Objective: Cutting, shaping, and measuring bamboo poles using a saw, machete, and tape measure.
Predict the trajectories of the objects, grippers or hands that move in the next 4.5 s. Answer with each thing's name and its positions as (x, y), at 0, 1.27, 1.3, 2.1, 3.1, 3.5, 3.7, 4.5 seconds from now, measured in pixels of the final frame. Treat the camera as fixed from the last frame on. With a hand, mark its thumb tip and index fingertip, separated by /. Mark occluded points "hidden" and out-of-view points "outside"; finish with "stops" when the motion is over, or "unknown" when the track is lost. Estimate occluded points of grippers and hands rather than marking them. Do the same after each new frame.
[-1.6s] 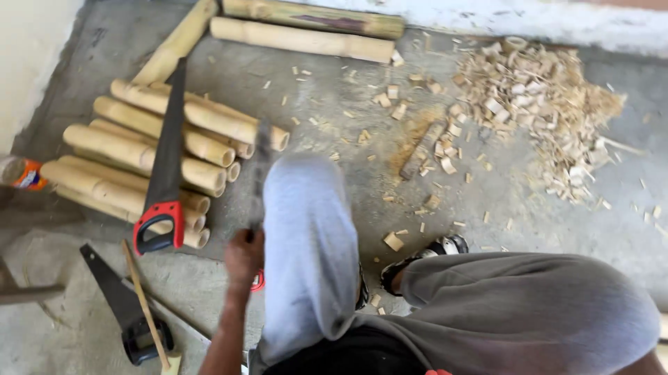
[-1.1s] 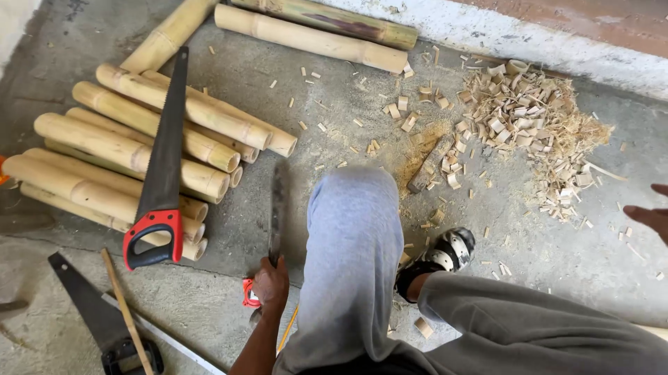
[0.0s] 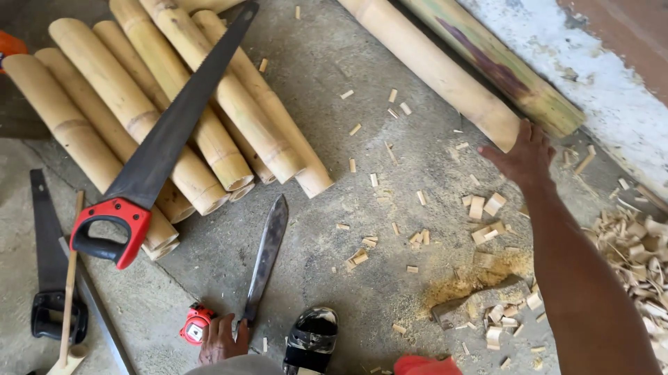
dark-bladed machete: (262, 271) (284, 297) stops
pale bamboo pole with a dark knot: (428, 57) outside outside outside (544, 355) stops
red tape measure: (195, 326) hidden hidden hidden (235, 308) (225, 277) (269, 275) outside
left hand: (243, 323)/(230, 315) (511, 156)/(444, 119) (519, 159)/(457, 129) (464, 263)/(443, 268) (234, 307)/(220, 285) (244, 296)/(229, 286) (322, 347)/(285, 297) outside
right hand: (480, 153)/(524, 123) outside outside outside outside outside outside outside

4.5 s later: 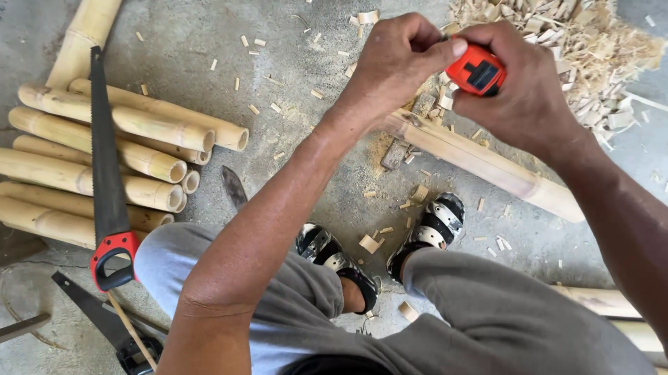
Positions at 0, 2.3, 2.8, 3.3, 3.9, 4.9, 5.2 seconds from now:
red tape measure: (475, 69) hidden hidden (477, 144) (479, 158) stops
yellow pencil: (275, 301) (275, 301) (275, 301) (273, 282) (198, 222) (309, 62) (300, 55)
left hand: (457, 46)/(441, 53) (171, 205)/(174, 212) (243, 285)/(243, 290) (270, 298)/(265, 295) (212, 251)/(213, 242) (320, 55)/(327, 67) (305, 62)/(307, 80)

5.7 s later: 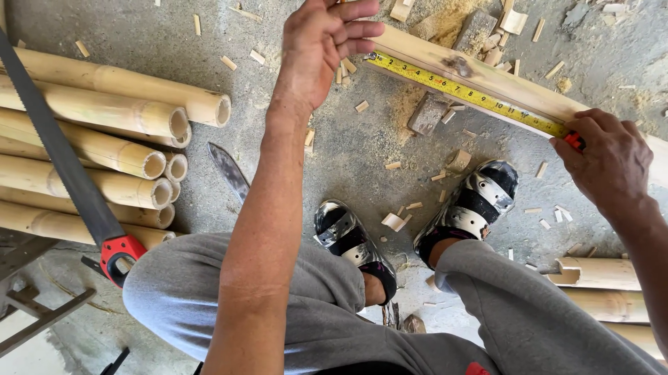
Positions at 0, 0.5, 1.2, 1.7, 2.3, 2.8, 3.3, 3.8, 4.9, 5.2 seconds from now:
red tape measure: (574, 141) (576, 142) (577, 143) (578, 145) (580, 145) (596, 142) outside outside outside outside
yellow pencil: (330, 15) (353, 23) (374, 18) (375, 20) (370, 17) (457, 61) (544, 65) outside outside outside
left hand: (336, 1)/outside (384, 26)/(387, 25) (393, 29)/(388, 36) (394, 32)/(388, 39) (390, 29)/(389, 38) (486, 50)/(490, 47) (557, 73)/(551, 71) outside (666, 145)/(660, 146) (665, 147)/(662, 148)
right hand: (554, 145)/(574, 134) (557, 147)/(578, 139) (560, 148)/(582, 143) (560, 150)/(583, 142) (561, 150)/(580, 142) (574, 149)/(590, 137) (650, 180)/(663, 171) outside (654, 172)/outside (652, 173)/outside

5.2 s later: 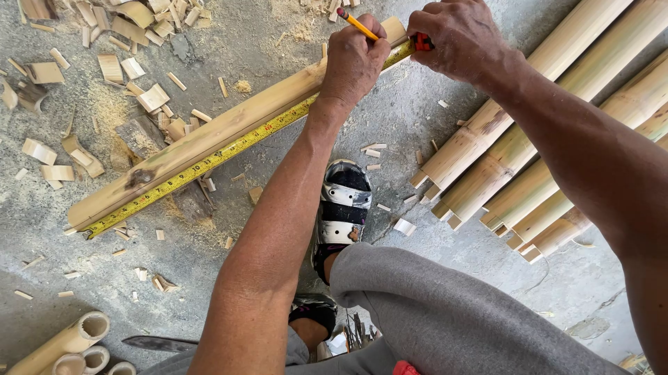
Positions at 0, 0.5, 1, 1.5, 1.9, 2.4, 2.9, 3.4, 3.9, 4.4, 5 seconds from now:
pale bamboo pole with a dark knot: (244, 119) (244, 119) (244, 119) (244, 119) (244, 119) (278, 156) (300, 130) (342, 172) (359, 172) (369, 169) (371, 170)
red tape measure: (422, 42) (422, 43) (436, 76) (387, 160) (268, 207) (223, 332) (234, 362) stops
yellow pencil: (359, 25) (357, 25) (285, 191) (177, 251) (209, 284) (184, 358) outside (146, 373) (194, 308) (204, 289) (205, 283)
left hand: (383, 37)/(381, 40) (384, 37)/(383, 41) (286, 173)/(304, 175) (198, 231)/(202, 238) (227, 304)/(246, 268) (221, 374)/(209, 367) outside (139, 369)/(174, 353) (207, 291)/(211, 285) (224, 273)/(221, 272) (225, 265)/(224, 268)
right hand: (408, 54)/(418, 36) (409, 55)/(419, 37) (422, 85)/(426, 80) (378, 200)/(368, 180) (236, 256)/(236, 234) (249, 231)/(246, 190) (284, 178)/(247, 144) (337, 209)/(304, 193) (334, 223)/(306, 196) (336, 217)/(306, 197) (333, 212)/(305, 197)

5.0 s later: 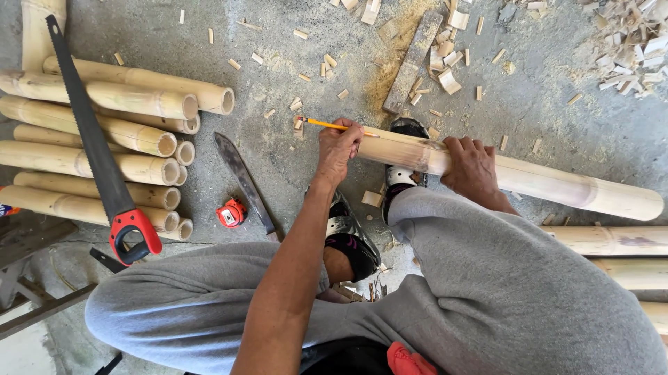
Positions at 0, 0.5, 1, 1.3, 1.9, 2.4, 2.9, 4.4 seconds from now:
pale bamboo pole with a dark knot: (503, 174) (503, 172) (507, 169) (515, 170) (519, 168) (523, 168) (522, 157) (513, 158)
yellow pencil: (337, 126) (340, 125) (340, 128) (339, 128) (339, 139) (340, 135) (340, 149) (325, 149)
left hand: (362, 129)/(359, 130) (365, 129)/(365, 129) (365, 134)/(364, 135) (363, 134)/(362, 133) (362, 145)/(362, 146) (363, 138)/(363, 137) (361, 151)/(361, 153) (350, 147)/(348, 149)
right hand: (452, 173)/(446, 144) (448, 177)/(447, 144) (444, 179)/(447, 139) (446, 183)/(447, 149) (441, 182)/(443, 148) (443, 182)/(444, 149) (444, 174)/(444, 137) (447, 172)/(447, 137)

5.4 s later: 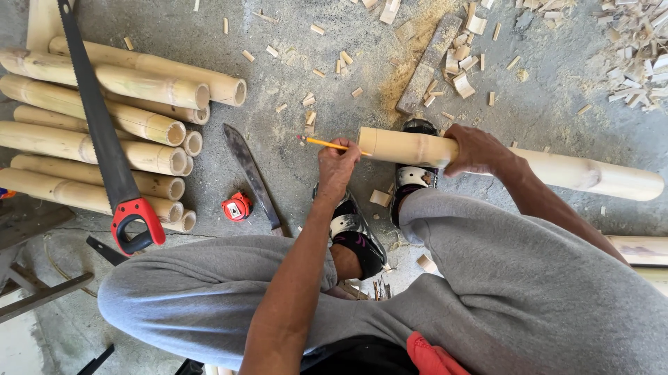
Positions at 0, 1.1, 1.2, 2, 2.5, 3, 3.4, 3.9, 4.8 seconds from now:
pale bamboo pole with a dark knot: (509, 165) (512, 164) (512, 164) (508, 161) (487, 159) (495, 157) (502, 155) (517, 169) (515, 171)
yellow pencil: (334, 145) (336, 141) (335, 141) (335, 159) (284, 159) (336, 130) (350, 138) (359, 139) (361, 124)
left hand: (358, 148)/(357, 151) (360, 142)/(358, 145) (360, 143)/(359, 145) (356, 160)/(353, 164) (308, 156)/(306, 157) (354, 110)/(352, 98) (372, 127)/(368, 129) (376, 127)/(366, 125) (382, 127)/(381, 127)
right hand: (448, 180)/(445, 147) (449, 178)/(447, 146) (449, 178)/(447, 146) (447, 177)/(444, 146) (470, 176)/(470, 144) unknown

